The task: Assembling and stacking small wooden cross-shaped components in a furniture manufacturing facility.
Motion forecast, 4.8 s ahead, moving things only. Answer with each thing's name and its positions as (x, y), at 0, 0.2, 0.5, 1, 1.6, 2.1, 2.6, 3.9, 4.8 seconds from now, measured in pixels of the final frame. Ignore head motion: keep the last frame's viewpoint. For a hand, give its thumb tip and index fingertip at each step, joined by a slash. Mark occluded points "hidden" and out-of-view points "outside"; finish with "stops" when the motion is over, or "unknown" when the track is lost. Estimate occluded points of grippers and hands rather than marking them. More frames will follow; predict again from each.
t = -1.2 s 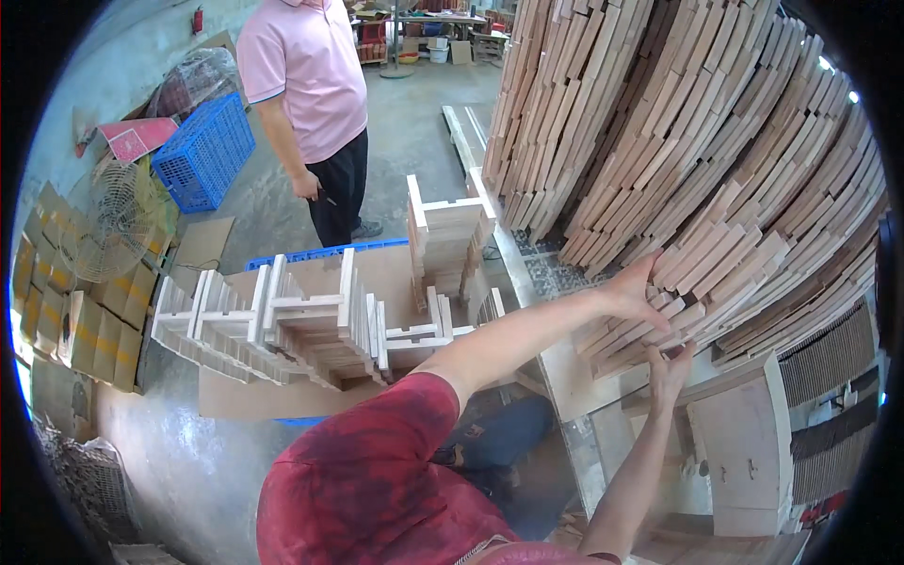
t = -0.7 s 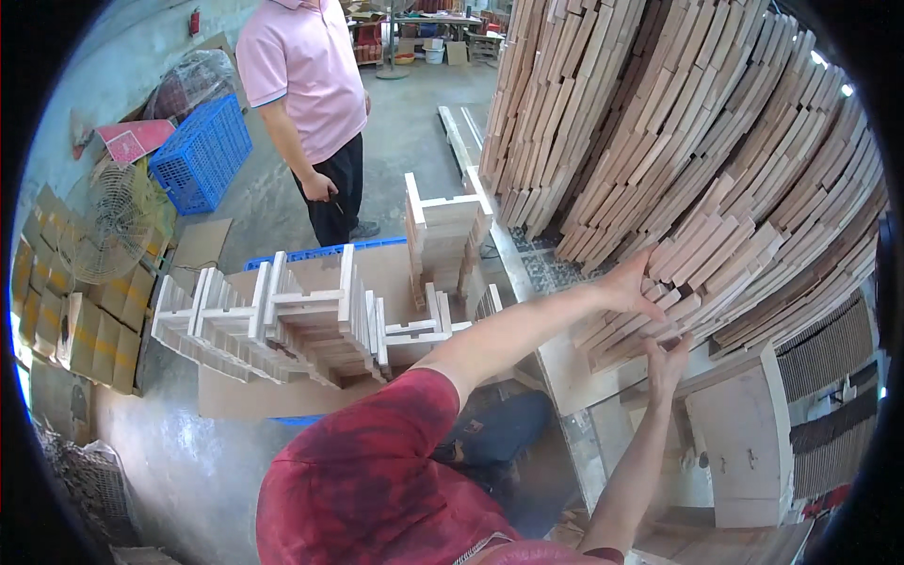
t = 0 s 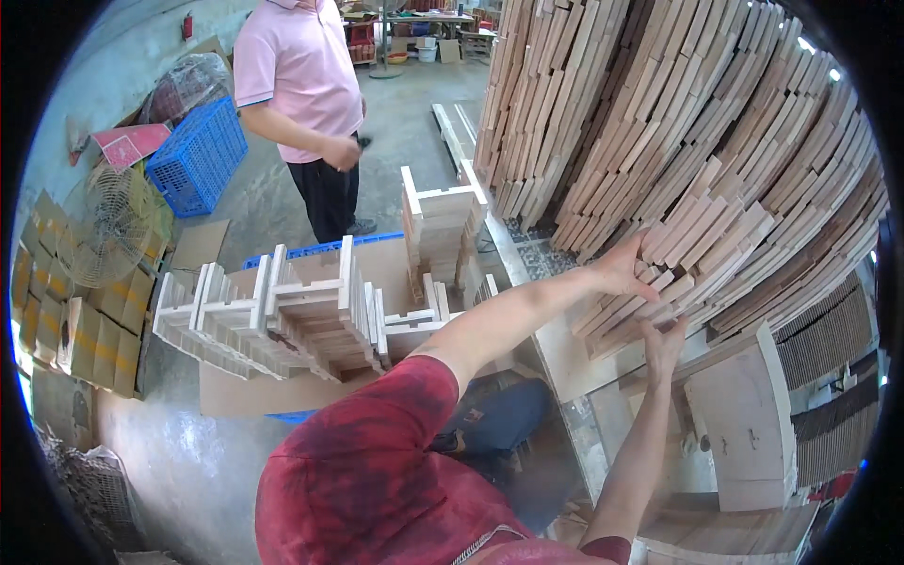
bundle of pale wooden slats: (675, 263) (677, 264) (678, 264) (675, 266) (654, 283) (655, 274) (663, 280) (656, 308) (656, 280)
left hand: (655, 301)/(650, 228) (656, 302)/(651, 231) (657, 302)/(652, 229) (647, 284)/(648, 234) (634, 251)/(653, 223) (633, 249)/(658, 224) (670, 293)/(658, 209) (701, 311)/(732, 285) (660, 300)/(697, 299)
right hand: (645, 322)/(673, 304) (646, 321)/(673, 303) (645, 321)/(674, 306) (641, 317)/(665, 303) (636, 322)/(670, 313) (638, 319)/(670, 311) (632, 314)/(664, 309) (628, 312)/(663, 307) (624, 312)/(659, 306)

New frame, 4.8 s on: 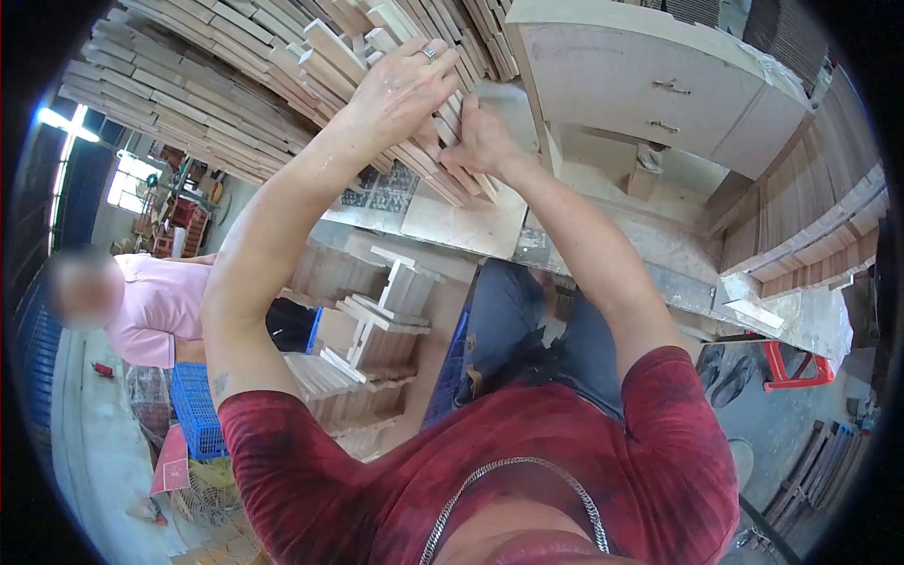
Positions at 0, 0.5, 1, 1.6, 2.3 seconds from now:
bundle of pale wooden slats: (417, 113) (414, 106) (407, 98) (405, 92) (418, 94)
left hand: (425, 124)/(446, 79) (395, 86)/(356, 49) (373, 76)/(344, 63) (339, 88)/(362, 74) (357, 101)/(376, 82)
right hand: (446, 155)/(469, 111) (452, 153)/(471, 110) (413, 69)/(461, 19) (409, 59)/(425, 30) (440, 73)/(456, 35)

